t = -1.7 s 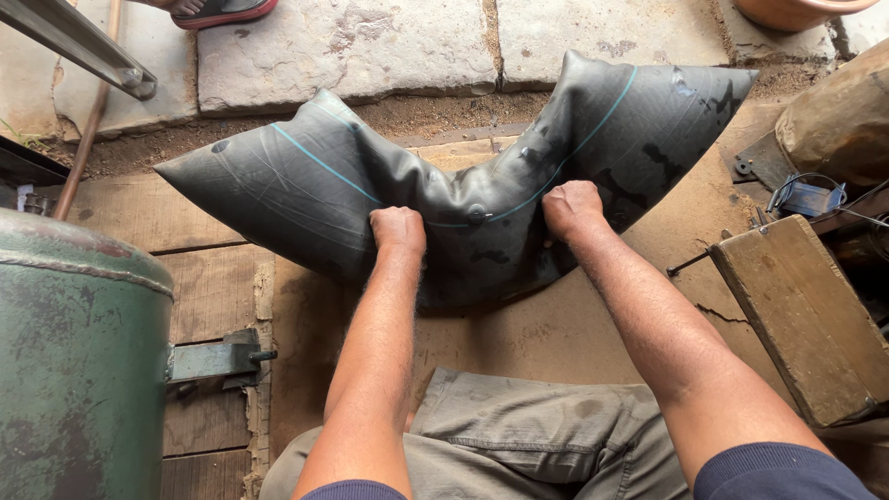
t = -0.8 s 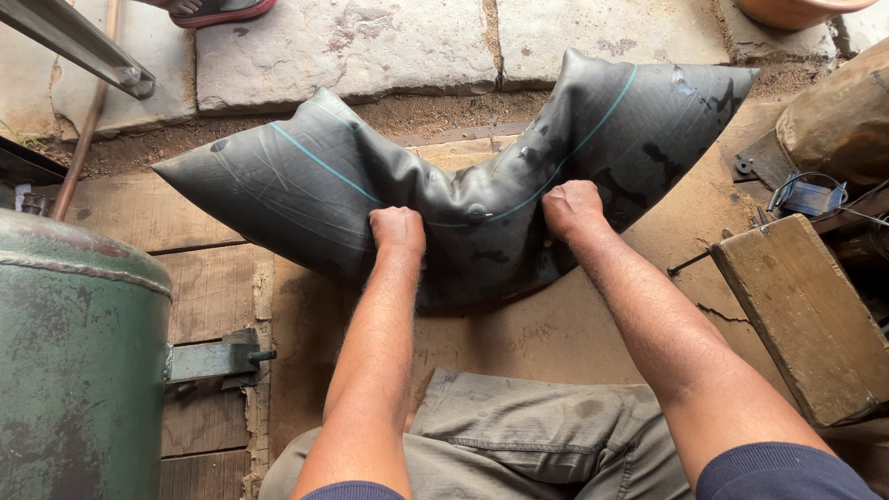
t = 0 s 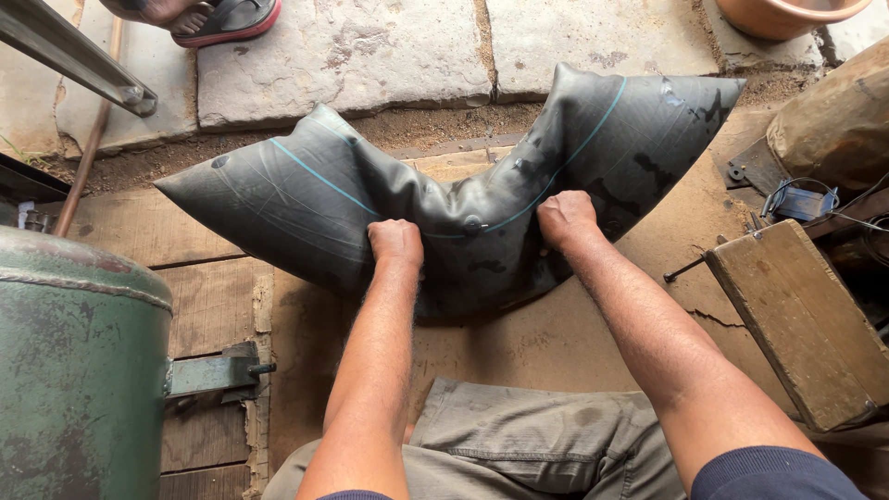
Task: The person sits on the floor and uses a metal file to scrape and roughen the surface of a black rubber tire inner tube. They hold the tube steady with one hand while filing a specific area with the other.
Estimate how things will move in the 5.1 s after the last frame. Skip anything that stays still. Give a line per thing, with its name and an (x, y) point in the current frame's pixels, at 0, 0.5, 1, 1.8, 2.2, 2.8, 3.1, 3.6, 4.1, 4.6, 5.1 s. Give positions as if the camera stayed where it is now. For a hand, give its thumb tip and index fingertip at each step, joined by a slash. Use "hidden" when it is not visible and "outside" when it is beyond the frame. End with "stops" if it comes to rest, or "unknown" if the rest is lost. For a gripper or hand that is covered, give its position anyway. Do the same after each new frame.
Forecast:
right hand: (538, 252)/(557, 231) (537, 247)/(548, 226) (541, 253)/(554, 231) (536, 251)/(553, 230) (542, 227)/(551, 221) (538, 248)/(553, 226) (537, 247)/(553, 227) (538, 248)/(557, 229) (539, 238)/(552, 224) (540, 237)/(552, 223) (539, 247)/(553, 226)

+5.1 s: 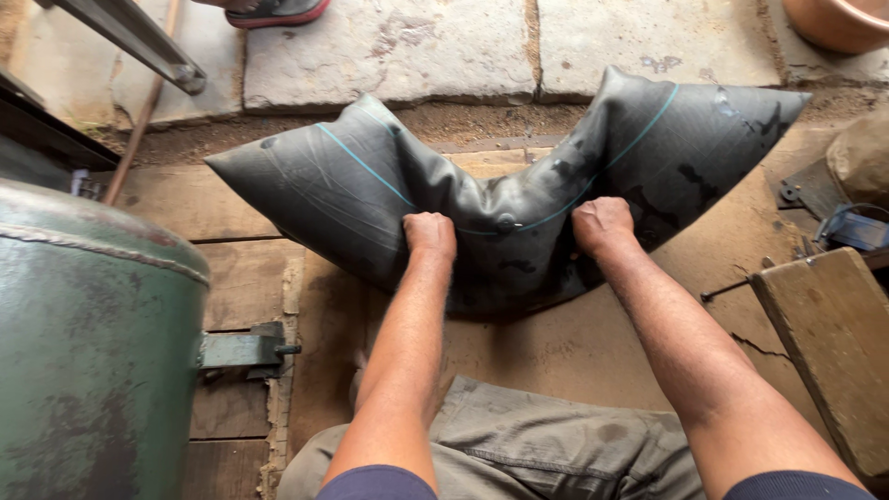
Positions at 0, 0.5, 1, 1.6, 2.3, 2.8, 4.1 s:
black rubber inner tube: (503, 236) (502, 235) (513, 235) (540, 235) (494, 238) (489, 238) (490, 221)
left hand: (442, 228)/(441, 231) (438, 237)/(433, 239) (451, 227)/(447, 229) (461, 220)/(461, 225) (430, 230)/(431, 235) (428, 244)/(426, 244) (460, 254)/(477, 293)
right hand: (568, 253)/(585, 232) (566, 255)/(587, 233) (586, 225)/(594, 229) (614, 220)/(618, 230) (576, 226)/(579, 226) (567, 230)/(573, 227) (523, 270)/(519, 266)

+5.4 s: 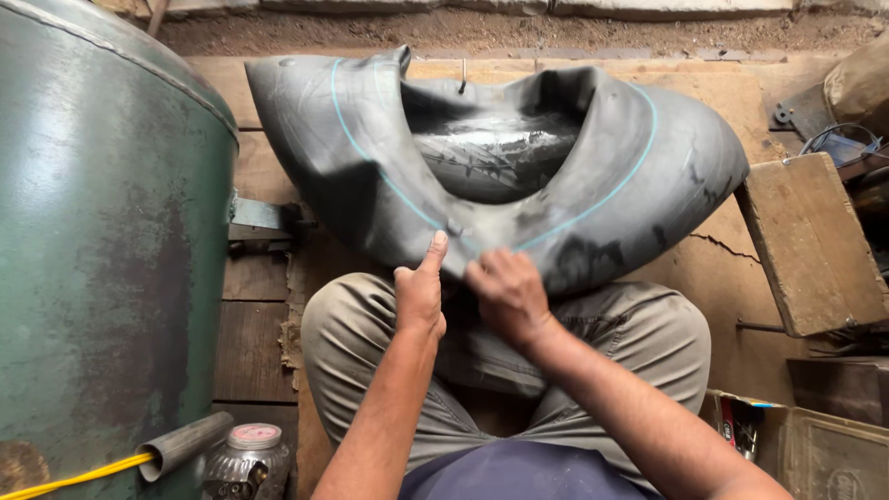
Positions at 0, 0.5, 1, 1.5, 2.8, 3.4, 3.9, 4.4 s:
black rubber inner tube: (486, 215) (488, 220) (490, 238) (507, 236) (511, 180) (481, 145) (484, 180) (479, 201)
left hand: (437, 231)/(438, 251) (419, 246)/(435, 252) (448, 286)/(473, 303) (462, 286)/(489, 306) (415, 216)/(434, 207) (437, 146)/(453, 140) (409, 250)/(432, 236) (431, 267)/(456, 264)
right hand: (483, 283)/(479, 279) (479, 256)/(487, 245) (494, 133)/(507, 91) (506, 141)/(514, 111) (499, 281)/(514, 253) (411, 242)/(427, 222) (508, 249)/(508, 244) (471, 182)/(468, 183)

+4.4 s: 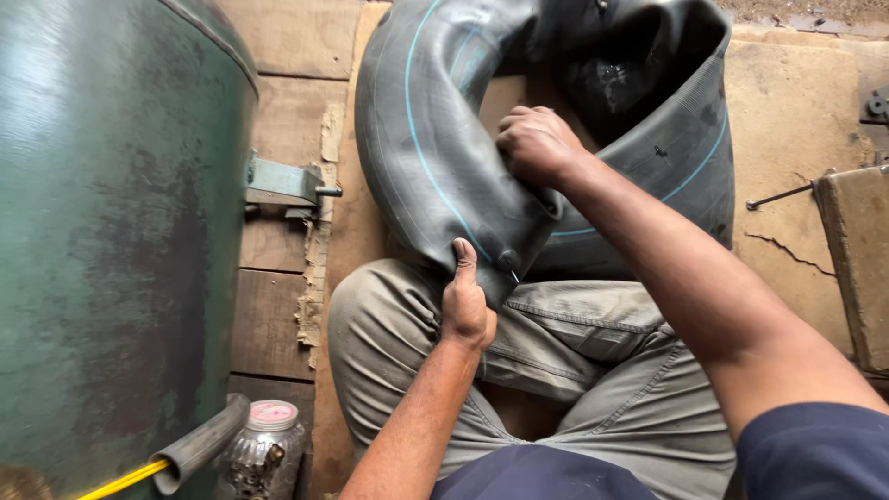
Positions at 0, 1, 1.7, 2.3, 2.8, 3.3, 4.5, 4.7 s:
black rubber inner tube: (514, 174) (524, 166) (485, 144) (446, 131) (480, 154) (526, 163) (539, 141) (543, 133)
small wooden stool: (860, 264) (860, 264) (871, 241) (797, 230) (827, 238) stops
flat metal file: hidden hidden hidden (827, 257) (831, 263) outside (612, 204) (581, 239)
left hand: (457, 243)/(480, 239) (479, 235)/(497, 237) (411, 215)/(430, 209) (349, 209)/(363, 202) (390, 250)/(393, 227) (461, 230)/(473, 223) (475, 214)/(498, 209) (469, 216)/(490, 213)
right hand: (507, 152)/(502, 152) (531, 156)/(530, 124) (843, 249)/(867, 245) (707, 304)/(683, 314) (810, 299)/(835, 312) outside/(870, 291) (613, 248)/(586, 253) (583, 280)/(573, 282)

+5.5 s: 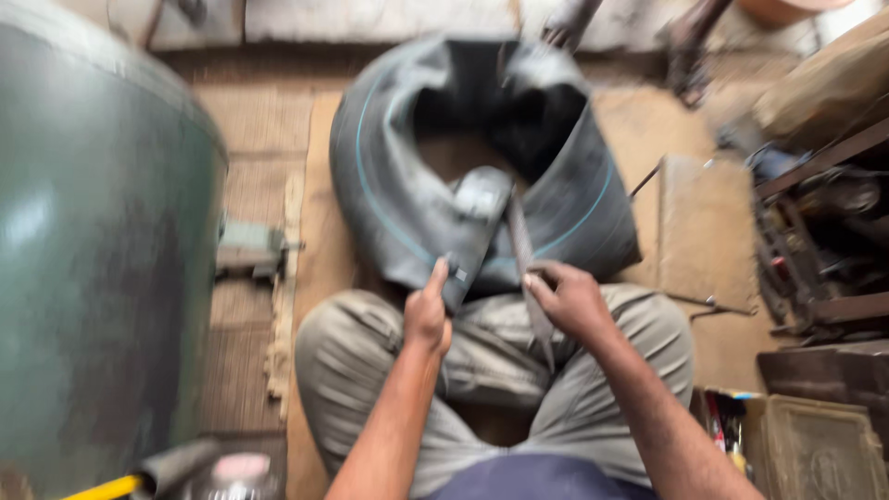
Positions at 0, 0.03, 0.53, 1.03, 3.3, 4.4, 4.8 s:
black rubber inner tube: (479, 187) (479, 188) (477, 198) (456, 196) (474, 192) (480, 203) (480, 201)
left hand: (439, 263)/(453, 262) (439, 263)/(454, 264) (430, 267)/(447, 272) (407, 261)/(425, 261) (457, 279)/(458, 275) (447, 260)/(461, 267) (443, 261)/(454, 264)
right hand: (524, 281)/(530, 269) (522, 283)/(526, 270) (508, 301)/(514, 275) (786, 150)/outside unknown

